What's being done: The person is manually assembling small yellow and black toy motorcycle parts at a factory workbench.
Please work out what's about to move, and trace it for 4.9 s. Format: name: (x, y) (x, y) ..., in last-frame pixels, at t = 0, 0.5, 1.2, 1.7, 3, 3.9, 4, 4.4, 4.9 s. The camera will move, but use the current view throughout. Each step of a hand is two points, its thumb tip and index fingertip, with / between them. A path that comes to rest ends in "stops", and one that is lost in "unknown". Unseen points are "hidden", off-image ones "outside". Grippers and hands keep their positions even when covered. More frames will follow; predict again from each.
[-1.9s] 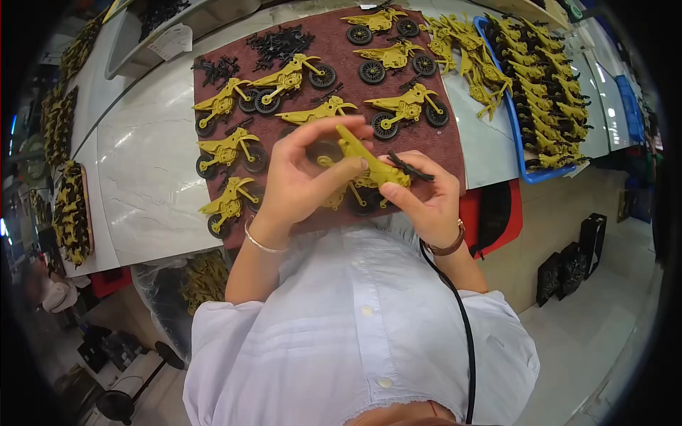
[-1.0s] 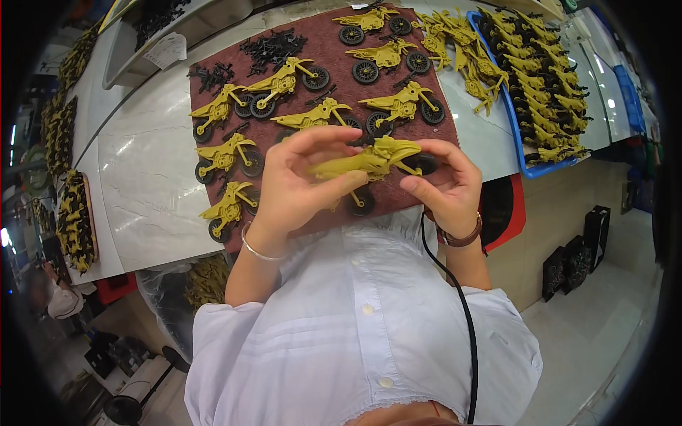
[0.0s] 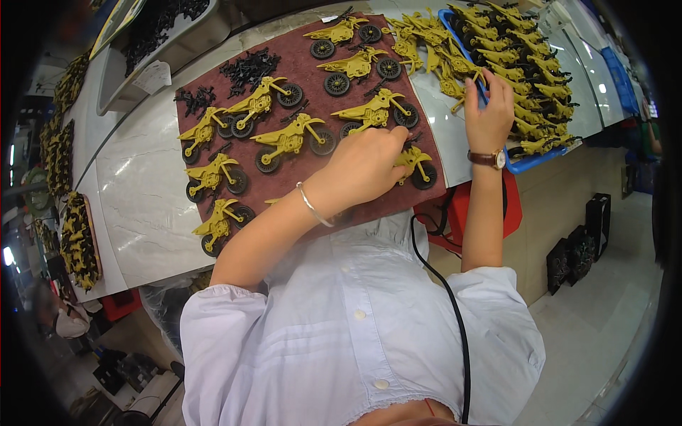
yellow toy motorcycle: (403, 162) (388, 173) stops
yellow toy motorcycle: (357, 67) (358, 67) (352, 47) (340, 148) (350, 125) (352, 138) stops
left hand: (398, 167)/(398, 144) (331, 71)/(327, 57) (331, 45)/(338, 43) (293, 129)/(323, 129) (344, 170)/(342, 156) (320, 162)/(323, 145) (324, 164)/(325, 148) (328, 172)/(319, 142) (315, 160)/(315, 140)
right hand: (470, 83)/(484, 71) (469, 77)/(477, 67) (473, 93)/(481, 76) (377, 147)/(367, 123) (384, 138)/(384, 118) (370, 173)/(378, 147) stops

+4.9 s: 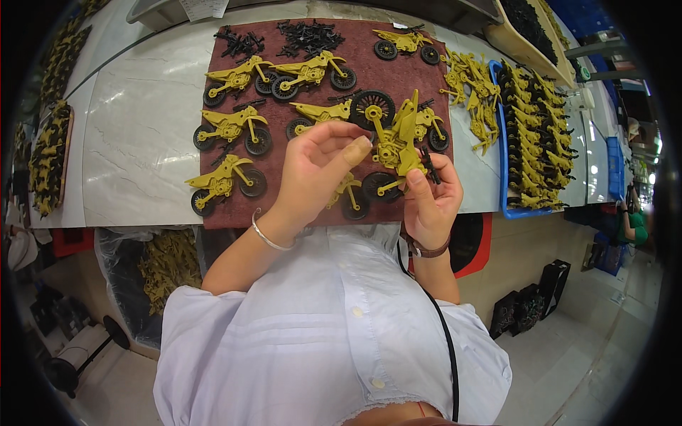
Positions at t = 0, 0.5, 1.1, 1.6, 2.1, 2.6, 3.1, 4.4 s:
yellow toy motorcycle: (397, 142) (383, 160) (377, 166) (372, 163) (405, 94) (407, 80) stops
yellow toy motorcycle: (405, 43) (405, 43) (405, 43) (405, 43) (405, 43) (407, 44) (411, 42) (373, 140)
left hand: (361, 150)/(363, 131) (369, 160)/(371, 126) (354, 173)/(356, 146) (353, 181)/(360, 157) (404, 108)/(403, 83) (393, 45)/(388, 30) (399, 38)/(393, 35) (330, 108)/(360, 116)
right hand: (408, 176)/(418, 157) (393, 194)/(405, 169) (399, 189)/(405, 161) (388, 201)/(404, 159) (444, 143)/(467, 114) (487, 104)/(488, 87) (483, 104)/(487, 92) (412, 157)/(408, 133)

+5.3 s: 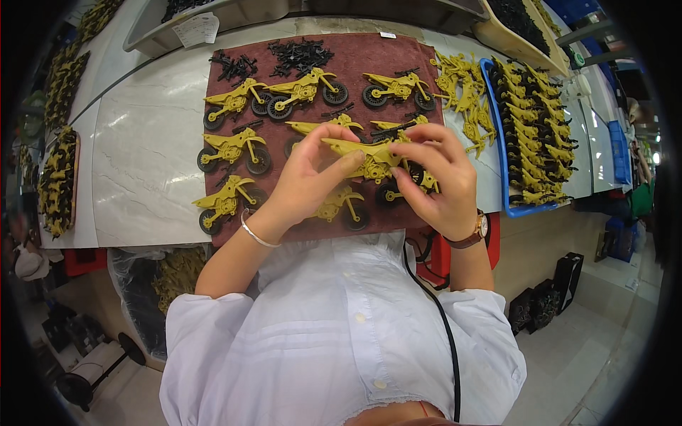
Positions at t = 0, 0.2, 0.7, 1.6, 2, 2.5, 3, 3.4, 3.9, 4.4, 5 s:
yellow toy motorcycle: (399, 192) (399, 192) (399, 192) (399, 192) (399, 192) (399, 192) (399, 192) (399, 192) (399, 192) (406, 189) (399, 151)
yellow toy motorcycle: (397, 88) (397, 88) (397, 88) (397, 88) (397, 88) (397, 88) (397, 88) (397, 88) (397, 88) (397, 88) (382, 99)
yellow toy motorcycle: (371, 158) (378, 161) (386, 137) (381, 146) (377, 148) (364, 168) (366, 177) (364, 181) (378, 85) (381, 48) (400, 89)
left hand: (362, 157)/(356, 142) (362, 167)/(358, 146) (366, 173)/(364, 146) (356, 168)/(350, 146) (352, 171)/(347, 143) (349, 163)/(348, 133) (342, 185)/(336, 146) (352, 200)/(363, 169) (374, 106)/(376, 80) (386, 53)/(379, 30) (403, 105)/(394, 67)
right hand: (402, 175)/(400, 148) (399, 170)/(409, 121) (406, 161)/(406, 133) (385, 179)/(403, 162) (384, 183)/(402, 161) (377, 198)/(389, 169) (389, 194)/(392, 163) (385, 207)/(387, 171) (429, 170)/(445, 132) (419, 192)/(439, 156) (413, 155)/(440, 106)

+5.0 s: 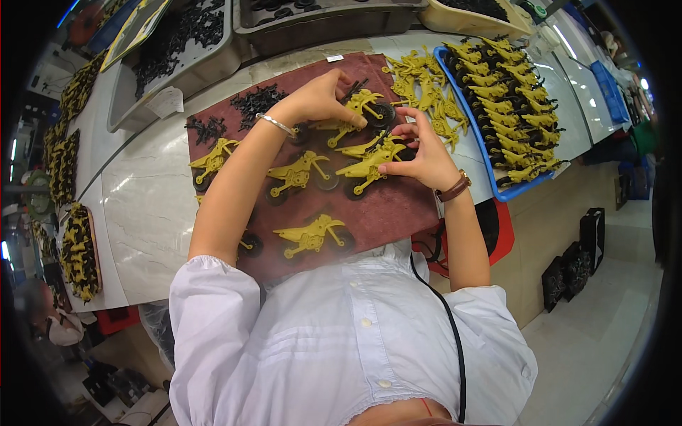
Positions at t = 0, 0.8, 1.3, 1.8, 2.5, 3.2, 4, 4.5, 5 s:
yellow toy motorcycle: (373, 167) (497, 161) (553, 152) (548, 155) (548, 155) (548, 155) (548, 155) (548, 155) hidden
yellow toy motorcycle: (373, 148) (500, 141) (554, 139) (549, 137) (549, 137) (549, 137) (549, 137) (549, 137) hidden
yellow toy motorcycle: (343, 124) (361, 89) (353, 103) (362, 89) (478, 63) (492, 66) (498, 61) (493, 60) hidden
yellow toy motorcycle: (357, 109) (357, 79) (347, 94) (357, 79) (486, 52) (494, 54) (501, 50) (487, 45) hidden
left hand: (362, 125)/(349, 88) (362, 109)/(359, 82) (349, 127)/(346, 97) (363, 107)/(355, 79) (492, 73)/(476, 35) (497, 67)/(491, 36) (503, 59)/(490, 38) (451, 25)/(452, 21) (222, 167)/(210, 145)
right hand: (383, 170)/(399, 113) (498, 175)/(507, 129) (561, 163)/(564, 142) (574, 153)/(582, 142) (553, 220)/(557, 216) (540, 203)/(546, 199) unknown

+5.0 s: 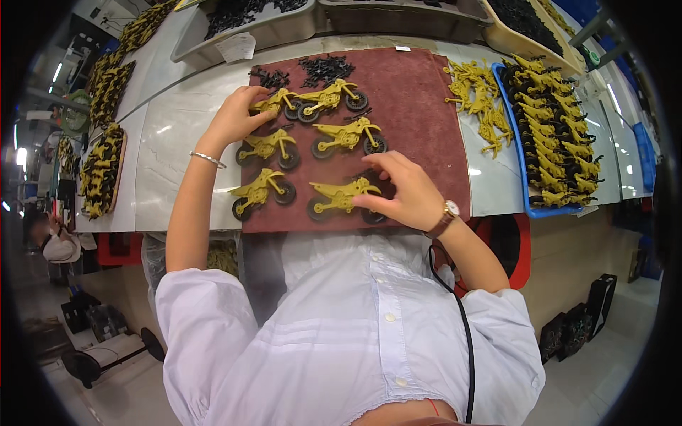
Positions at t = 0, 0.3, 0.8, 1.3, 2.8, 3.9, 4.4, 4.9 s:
yellow toy motorcycle: (344, 197) (343, 199) (335, 151) (329, 158) (550, 131) hidden hidden hidden
yellow toy motorcycle: (348, 136) (348, 136) (351, 131) (341, 139) (555, 121) hidden hidden hidden
yellow toy motorcycle: (273, 104) (273, 104) (253, 103) (268, 141) (545, 92) hidden hidden hidden
yellow toy motorcycle: (266, 148) (266, 148) (266, 148) (274, 149) (541, 103) hidden hidden hidden
yellow toy motorcycle: (259, 192) (259, 192) (259, 192) (259, 192) (259, 192) (261, 194) (243, 155) (537, 131)
yellow toy motorcycle: (328, 98) (328, 98) (328, 98) (328, 98) (328, 98) (328, 98) (344, 112) (543, 165)
left hand: (276, 114)/(270, 94) (275, 118)/(269, 105) (251, 114)/(255, 107) (265, 165)/(272, 130) (540, 101)/(545, 93) (287, 179)/(277, 153) (261, 170)/(259, 150) (532, 144)/(526, 138)
right hand: (365, 197)/(369, 161) (360, 201)/(365, 147) (356, 155)/(373, 115) (350, 167)/(359, 106) (559, 137)/(574, 113) (398, 110)/(397, 93) (360, 117)/(363, 99) (553, 179)/(565, 162)

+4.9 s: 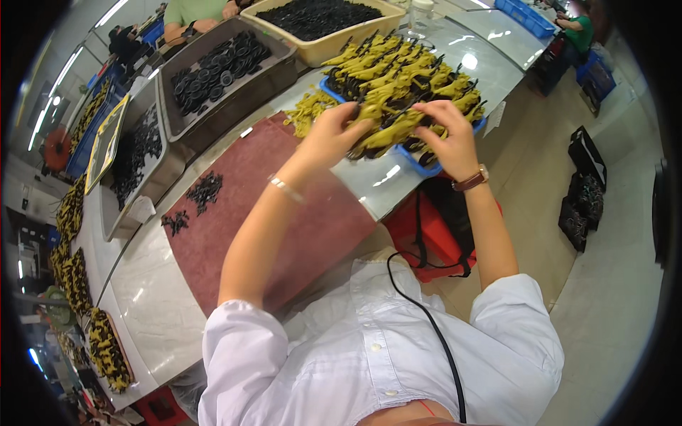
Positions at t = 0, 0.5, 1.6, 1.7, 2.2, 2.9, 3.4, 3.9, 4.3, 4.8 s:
yellow toy motorcycle: (373, 110) (416, 89) hidden hidden hidden hidden hidden hidden hidden hidden
yellow toy motorcycle: (394, 132) (441, 104) hidden hidden hidden hidden hidden hidden hidden hidden
left hand: (375, 124)/(372, 123) (419, 98)/(409, 78) (215, 276)/(206, 267) (191, 338)/(182, 335) (298, 386)/(285, 401) (301, 381)/(280, 394) (302, 384)/(281, 396) (294, 391)/(279, 394) (290, 390)/(269, 388) (279, 383)/(259, 386)
right hand: (420, 131)/(417, 109) (455, 108)/(454, 88) (367, 158)/(363, 145) (340, 175)/(333, 163) (322, 186)/(316, 175) (326, 179)/(323, 168) (331, 176)/(329, 170) (327, 176)/(325, 171) (327, 182)/(325, 176) (322, 188)/(321, 181)

